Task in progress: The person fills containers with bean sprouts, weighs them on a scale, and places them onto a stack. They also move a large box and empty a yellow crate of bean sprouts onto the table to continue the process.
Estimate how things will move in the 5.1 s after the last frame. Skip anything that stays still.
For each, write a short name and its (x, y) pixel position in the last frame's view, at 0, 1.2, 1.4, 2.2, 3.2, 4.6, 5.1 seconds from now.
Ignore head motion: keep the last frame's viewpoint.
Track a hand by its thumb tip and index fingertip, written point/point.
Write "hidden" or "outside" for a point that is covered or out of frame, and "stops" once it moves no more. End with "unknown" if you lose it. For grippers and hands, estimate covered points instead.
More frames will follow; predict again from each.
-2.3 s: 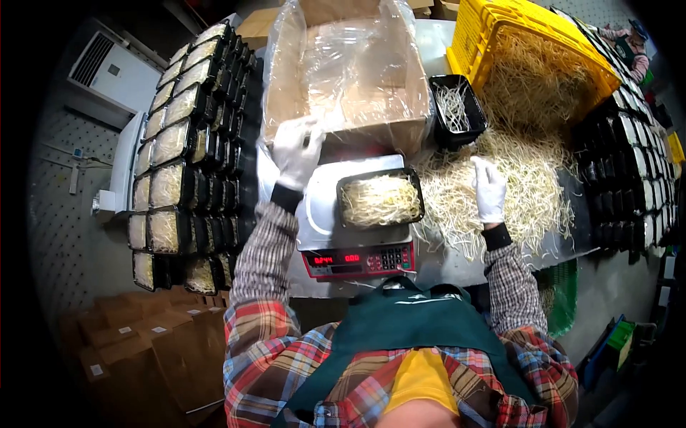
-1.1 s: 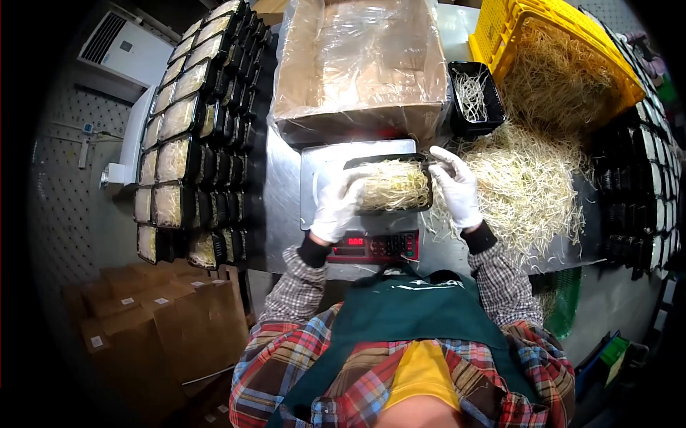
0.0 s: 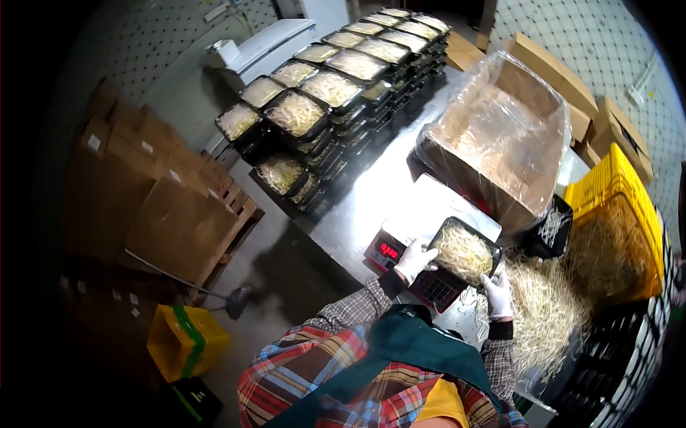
black plastic tray of bean sprouts: (464, 253) (273, 163) (274, 162) (267, 161) stops
left hand: (436, 250)/(434, 243) (276, 162)/(272, 147) (278, 164)/(275, 149) (257, 188)/(261, 188) (210, 159)/(208, 154) (277, 118)/(284, 90) (282, 122)/(288, 94)
right hand: (481, 275)/(486, 271) (322, 203)/(320, 204) (314, 201)/(318, 199) (258, 115)/(267, 89) (319, 94)/(331, 89) (328, 193)/(333, 197) (343, 156)/(352, 167)

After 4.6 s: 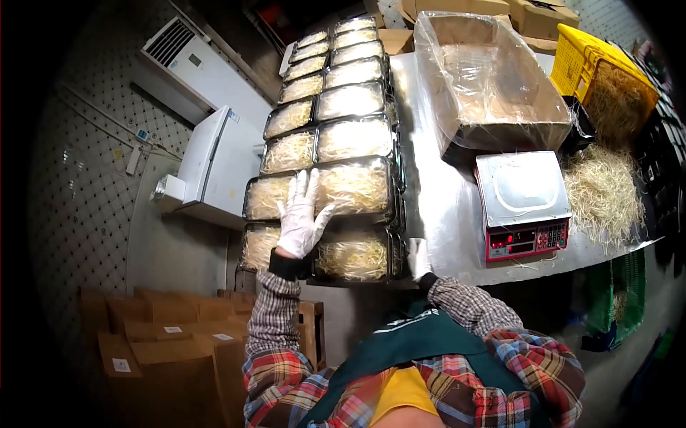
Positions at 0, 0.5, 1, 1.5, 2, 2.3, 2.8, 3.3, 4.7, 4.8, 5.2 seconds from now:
bunch of bean sprouts: hidden hidden hidden hidden (608, 178) (600, 169) (601, 179) (595, 194) (602, 173) (588, 188) (595, 191)
left hand: (333, 207)/(314, 172) (341, 208)/(319, 174) (335, 210)/(308, 179) (521, 256)/(527, 214) (592, 192)/(594, 156) (590, 173)/(592, 162) (590, 191)/(589, 163) (579, 202)/(581, 186) (581, 156)/(577, 146) (585, 168)/(574, 151) (591, 200)/(586, 185)
right hand: (411, 240)/(414, 240) (402, 197)/(408, 201) (415, 161)/(419, 165) (525, 249)/(524, 238) (608, 199)/(619, 168) (606, 177)/(602, 164) (610, 189)/(603, 165) (606, 199)/(601, 177) (612, 175)/(604, 161) (594, 191)/(586, 175) (603, 187)/(596, 173)

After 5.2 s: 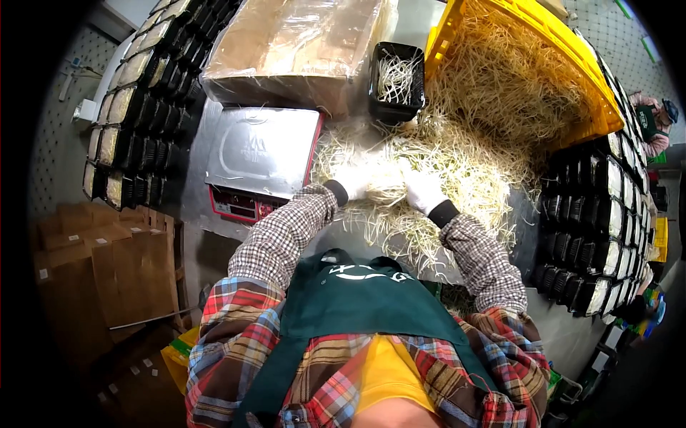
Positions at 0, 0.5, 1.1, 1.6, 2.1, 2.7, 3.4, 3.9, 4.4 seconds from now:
black plastic tray of bean sprouts: (398, 77) (398, 77) (398, 77) (398, 77) (400, 79) (406, 57) (350, 143) (283, 150) (278, 147)
bunch of bean sprouts: (385, 182) (394, 157) (361, 170) (403, 168) (414, 157) (470, 161) (322, 143) (261, 149) (247, 150)
left hand: (373, 191)/(379, 168) (370, 198)/(380, 162) (345, 181)/(344, 171) (391, 195)/(394, 198) (401, 37)/(403, 30) (391, 17)/(394, 10) (323, 144)/(331, 125) (267, 163)/(264, 122) (235, 127)/(242, 104)
right hand: (408, 182)/(403, 158) (409, 164)/(404, 141) (374, 189)/(373, 144) (396, 186)/(423, 149) (401, 179)/(436, 147) (461, 179)/(472, 155) (330, 145)/(320, 115) (263, 156)/(251, 128) (261, 157)/(238, 118)

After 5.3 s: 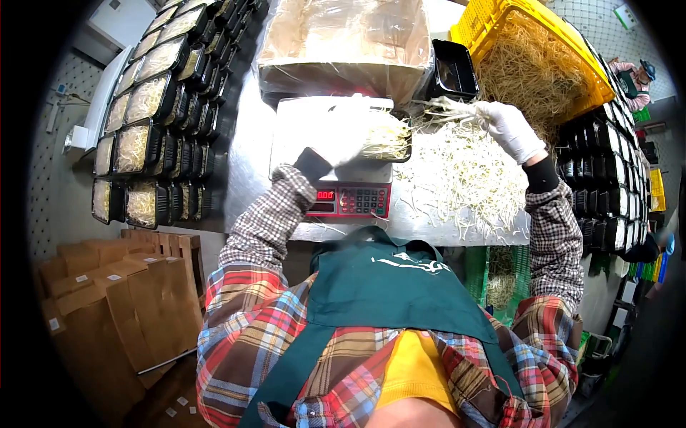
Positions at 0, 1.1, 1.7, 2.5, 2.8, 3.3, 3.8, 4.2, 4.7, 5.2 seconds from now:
bunch of bean sprouts: (377, 136) (368, 135) (378, 135) (379, 133) (366, 131) (368, 136) (370, 136) (373, 142) (378, 150) (368, 149)
small pinch of bean sprouts: (454, 110) (485, 140) (443, 66) (449, 72) stops
left hand: (364, 128)/(366, 107) (336, 137)/(349, 113) (377, 154)/(388, 106) (364, 149)/(371, 106) (339, 162)/(333, 99) (373, 156)/(370, 106) (375, 149)/(375, 113) (375, 125)/(379, 114) (372, 140)/(373, 133) (353, 53)/(350, 56)
right hand: (479, 118)/(474, 115) (496, 139)/(494, 137) (437, 83)/(449, 60) (454, 104)/(451, 97) (380, 146)/(383, 99) (379, 148)/(367, 112) (382, 127)/(380, 109) (380, 124)/(380, 110) (358, 91)/(355, 85) (434, 124)/(437, 125)

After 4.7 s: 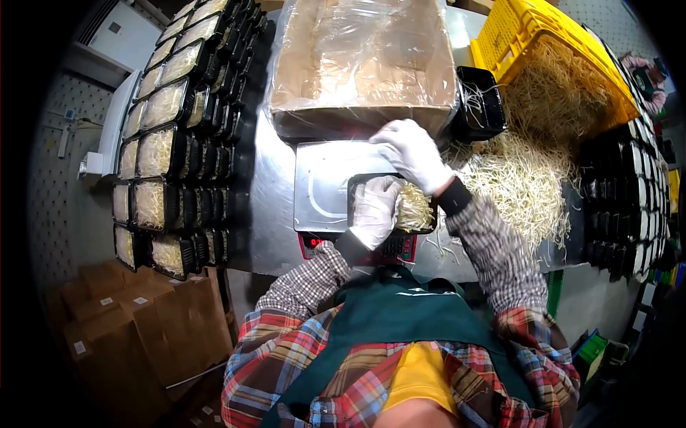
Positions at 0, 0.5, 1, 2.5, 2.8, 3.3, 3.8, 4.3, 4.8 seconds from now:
black plastic tray of bean sprouts: (392, 203) (393, 203) (393, 203) (394, 204) (394, 207) (387, 209) (286, 264) (154, 252) (153, 255)
large plastic-lined cardboard box: (362, 66) (362, 66) (362, 66) (362, 66) (362, 66) (362, 66) (362, 66) (362, 66) (354, 39)
bunch of bean sprouts: (403, 204) (393, 203) (393, 203) (403, 206) (397, 207) (388, 209) (288, 263) (156, 249) (155, 254)
left hand: (398, 199)/(398, 191) (372, 105)/(369, 108) (390, 45)/(383, 48) (390, 193)/(384, 172) (375, 183)/(365, 165) (356, 196)/(342, 194) (261, 287)/(258, 283) (156, 258)/(139, 262) (143, 291)/(131, 308)
right hand: (381, 150)/(377, 143) (460, 167)/(463, 168) (488, 239)/(486, 231) (427, 180)/(432, 177) (426, 200)/(436, 194) (424, 203)/(427, 192) (328, 272)/(336, 262) (193, 274)/(191, 264) (374, 118)/(381, 90)

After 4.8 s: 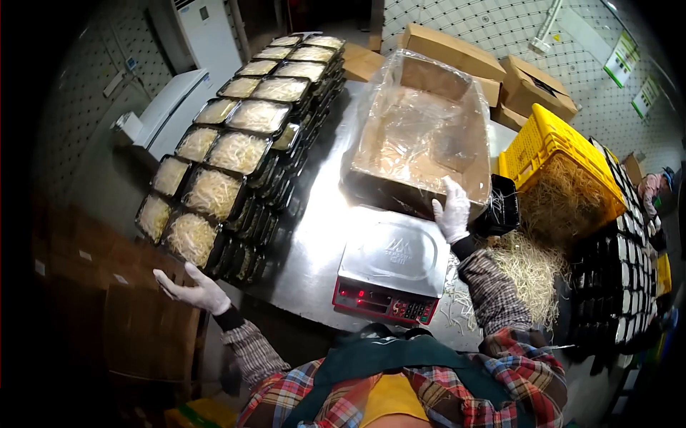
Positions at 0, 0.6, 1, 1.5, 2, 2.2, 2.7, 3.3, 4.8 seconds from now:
large plastic-lined cardboard box: (423, 134) (410, 128) (417, 142) (319, 195) outside outside outside outside (193, 426)
left hand: (184, 262)/(157, 270) (383, 166)/(395, 173) (396, 193)/(401, 179) (381, 334)/(410, 323) outside outside outside unknown
right hand: (435, 198)/(448, 179) (454, 142)/(456, 129) (476, 177)/(476, 167) outside unknown

